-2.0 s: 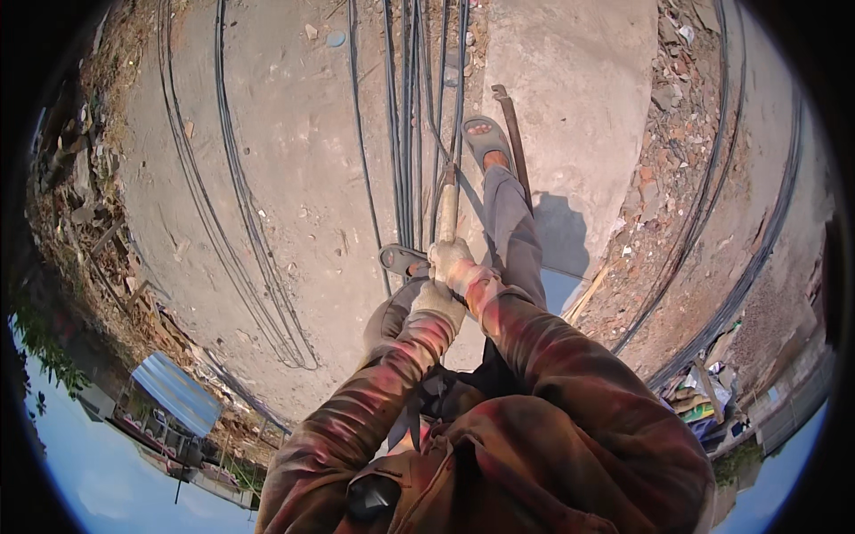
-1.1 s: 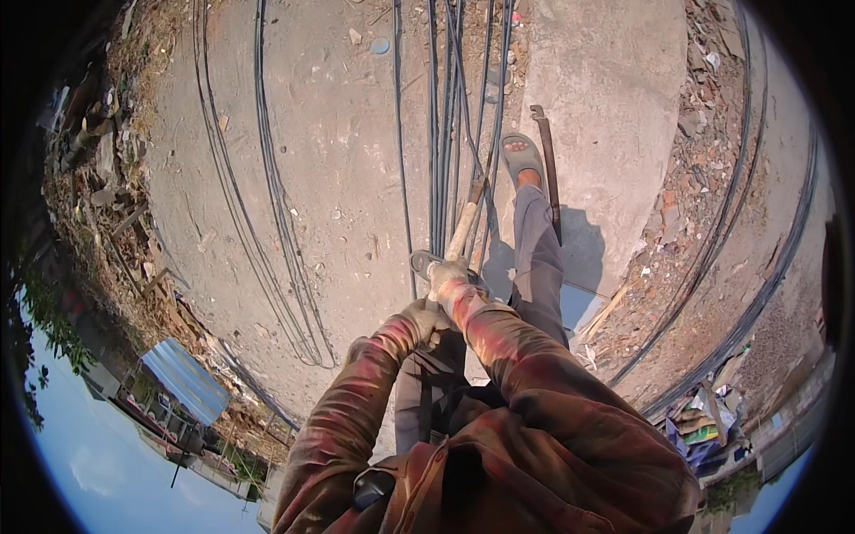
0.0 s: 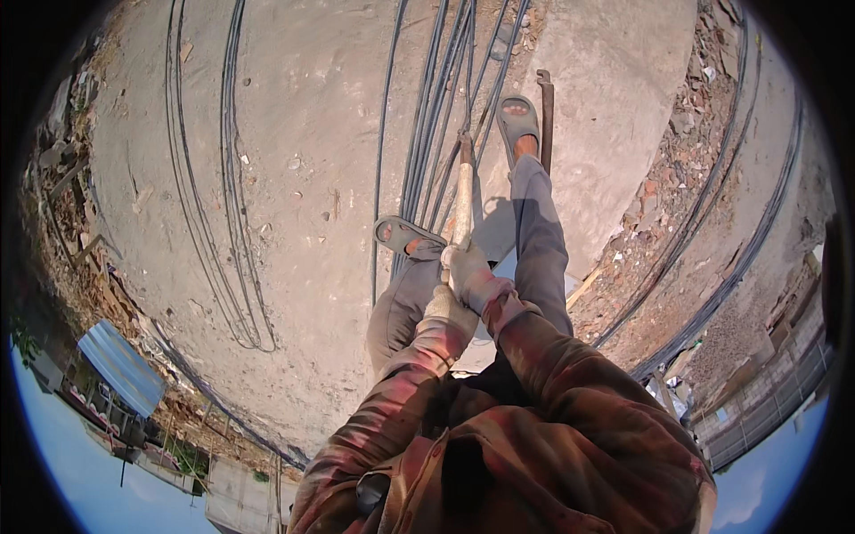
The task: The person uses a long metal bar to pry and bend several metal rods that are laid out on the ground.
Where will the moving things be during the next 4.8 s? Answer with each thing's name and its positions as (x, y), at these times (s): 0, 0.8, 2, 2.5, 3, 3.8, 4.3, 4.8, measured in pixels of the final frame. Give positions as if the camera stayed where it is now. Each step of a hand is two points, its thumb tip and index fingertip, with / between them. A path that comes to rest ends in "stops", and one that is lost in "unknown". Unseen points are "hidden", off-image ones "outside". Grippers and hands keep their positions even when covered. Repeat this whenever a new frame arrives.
long metal bending bar with pale handle: (464, 214) (427, 223) (417, 247) (419, 248) (438, 235) (447, 240) (544, 142) (497, 126)
bent steel rebar rod: (465, 131) (443, 135) (438, 153) (444, 150) (472, 142) (467, 124) (474, 111) (463, 115)
left hand: (474, 305)/(448, 289) (428, 311)/(409, 301) (419, 325)/(408, 316) (422, 320)/(414, 310) (432, 307)/(424, 297) (456, 326)/(448, 313) (593, 230)/(545, 188) (516, 212)/(499, 202)
right hand: (442, 253)/(441, 245) (410, 265)/(418, 255) (408, 284)/(414, 273) (412, 287)/(419, 277) (424, 274)/(431, 265) (439, 244)/(431, 245) (529, 174)/(526, 173) (474, 153)/(473, 154)

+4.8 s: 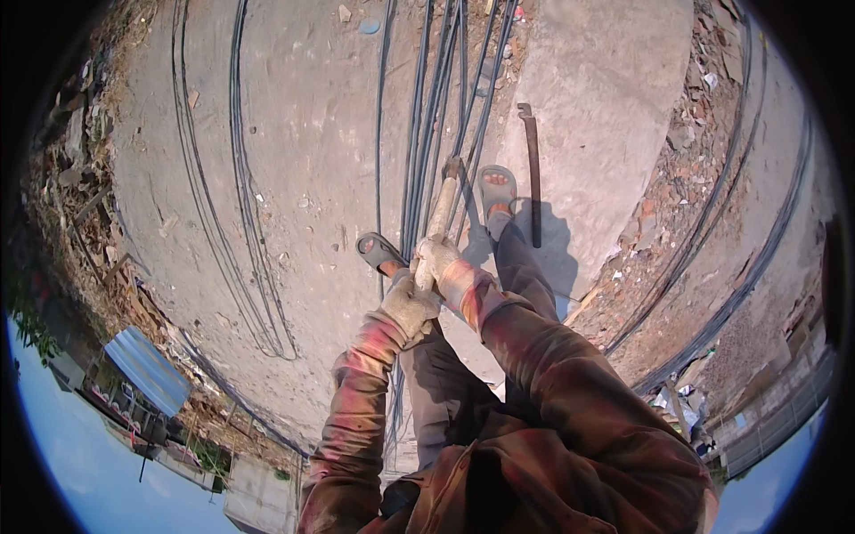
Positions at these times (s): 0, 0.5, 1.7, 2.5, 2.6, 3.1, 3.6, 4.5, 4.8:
long metal bending bar with pale handle: (438, 224) (434, 249) (462, 214) (391, 212) (386, 212) (373, 215) (368, 234) (375, 248) (383, 238)
bent steel rebar rod: (456, 158) (456, 158) (430, 163) (389, 159) (386, 157) (386, 155) (350, 158) (357, 182) (371, 170)
left hand: (440, 305)/(434, 293) (384, 297)/(395, 295) (426, 180)/(422, 179) (389, 178)/(388, 180) (386, 176)/(385, 178) (388, 184)/(387, 184) (365, 304)/(371, 277) (399, 317)/(368, 298) (397, 316)/(374, 295)
right hand: (423, 245)/(423, 245) (429, 273)/(426, 271) (473, 263)/(475, 254) (388, 253)/(407, 245) (381, 260)/(396, 245) (371, 258)/(378, 243) (362, 272)/(366, 257) (373, 291)/(379, 277) (379, 288)/(384, 270)

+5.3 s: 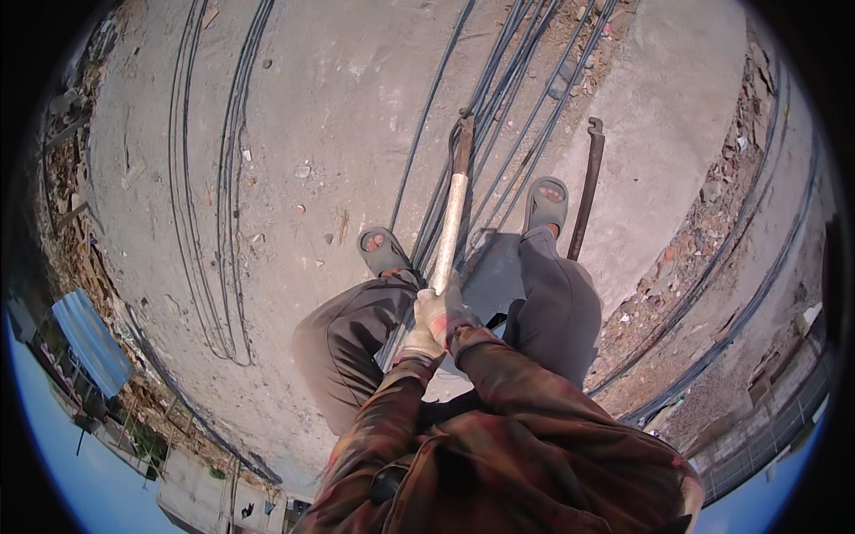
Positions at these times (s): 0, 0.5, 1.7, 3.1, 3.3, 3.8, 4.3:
long metal bending bar with pale handle: (453, 216) (571, 153) (605, 162) (591, 153) (592, 156) (553, 191) (534, 188)
bent steel rebar rod: (466, 115) (534, 65) (508, 112) (510, 138) (508, 144) (492, 164) (495, 163)
left hand: (449, 328)/(420, 294) (623, 302)/(583, 251) (490, 143)/(482, 135) (484, 176)/(482, 172) (484, 175)/(482, 171) (474, 181)/(472, 178) (474, 184)/(473, 184)
right hand: (422, 286)/(433, 273) (552, 198)/(540, 198) (627, 208)/(613, 187) (635, 173)/(626, 192) (634, 173)/(628, 191) (593, 221)/(587, 226) (568, 220)/(558, 221)

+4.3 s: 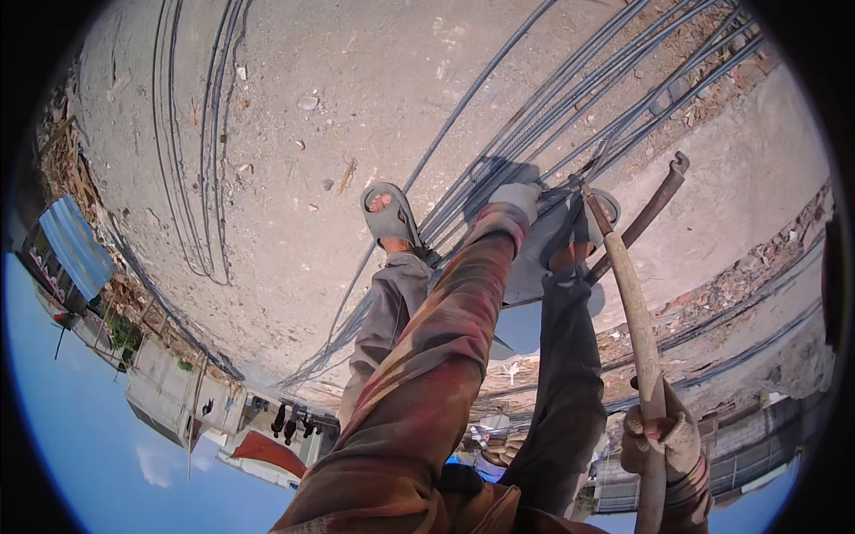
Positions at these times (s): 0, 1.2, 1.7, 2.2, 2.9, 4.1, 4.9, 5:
long metal bending bar with pale handle: (637, 320) (655, 405) (710, 512) (737, 506) (690, 429) (519, 438) (700, 301) (704, 307)
bent steel rebar rod: (572, 183) (638, 237) (739, 334) (731, 292) (643, 233) (564, 166) (535, 139) (535, 139)
left hand: (535, 203)/(531, 199) (625, 362)/(613, 345) outside outside/(708, 532) (646, 480)/(640, 467) (456, 523)/(453, 482) (690, 450)/(672, 392) (694, 451)/(674, 398)
right hand: (654, 421)/(639, 382) (634, 504)/(628, 477) (649, 531)/(638, 513) outside/(655, 527) (656, 464)/(639, 450) (459, 458)/(464, 436) (687, 252)/(693, 247) (685, 251)/(691, 246)

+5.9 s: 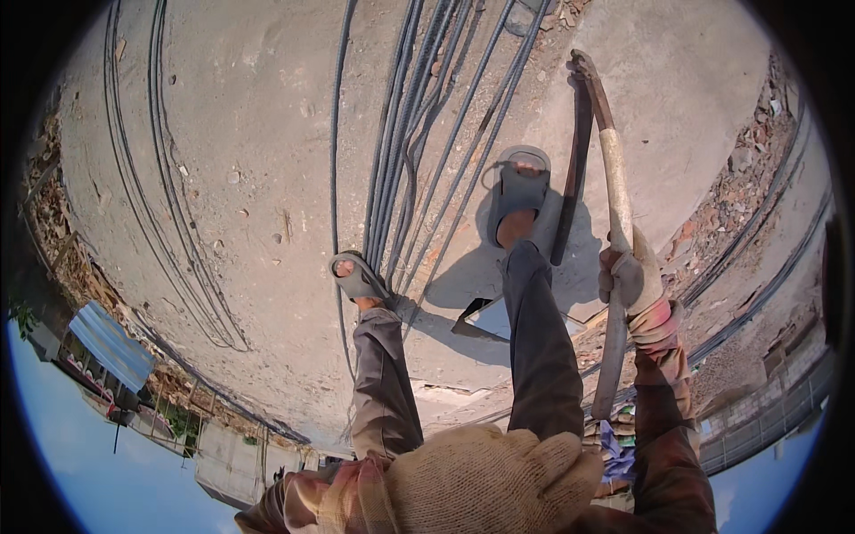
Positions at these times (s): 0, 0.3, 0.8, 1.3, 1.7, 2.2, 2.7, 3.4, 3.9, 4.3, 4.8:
long metal bending bar with pale handle: (620, 220) (563, 245) (605, 210) (735, 273) (669, 413) (577, 447) (441, 407) (386, 400) (378, 405) (368, 400) (340, 389)
bent steel rebar rod: (415, 147) (399, 154) (471, 150) (457, 162) (469, 161) (437, 145) (453, 155) (461, 158) (462, 151) stops
left hand: (556, 495)/(585, 465) (389, 156)/(390, 151) (496, 149)/(483, 145) (466, 183)/(460, 176) (454, 218)/(456, 204) (424, 220)/(427, 209) (399, 224)/(396, 211) (392, 227)/(391, 214) (382, 224)/(383, 215) (390, 217)/(393, 210) (373, 221)/(382, 213)
right hand: (609, 250)/(611, 233) (540, 292)/(547, 276) (594, 252)/(589, 222) (713, 317)/(709, 276) (622, 431)/(650, 389) (529, 471)/(564, 431) (427, 428)/(447, 395) (374, 395)/(380, 374) (354, 382)/(357, 352) (344, 367)/(346, 353) (320, 357)/(318, 342)

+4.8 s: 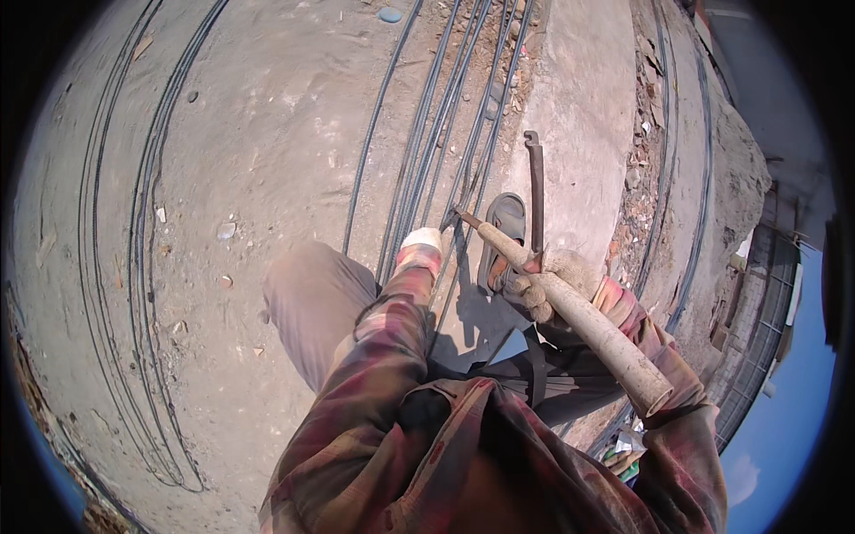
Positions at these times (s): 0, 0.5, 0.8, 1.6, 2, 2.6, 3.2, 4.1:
long metal bending bar with pale handle: (558, 291) (494, 351) (561, 372) (598, 302) (574, 273) (571, 330) (576, 290) (597, 266)
bent steel rebar rod: (452, 211) (448, 214) (455, 222) (471, 213) (466, 211) (472, 217) (463, 201) (460, 190)
left hand: (432, 243)/(434, 239) (428, 246)/(429, 243) (445, 255)/(431, 252) (448, 240)/(445, 237) (448, 244)/(446, 240) (456, 255)/(450, 250) (451, 237)/(445, 240) (448, 242)/(445, 241)
right hand: (532, 262)/(509, 266) (496, 383)/(491, 366) (611, 456)/(591, 378) (665, 359)/(642, 317) (629, 351)/(611, 297) (616, 438)/(609, 396) (638, 393)/(633, 350) (655, 358)/(635, 326)

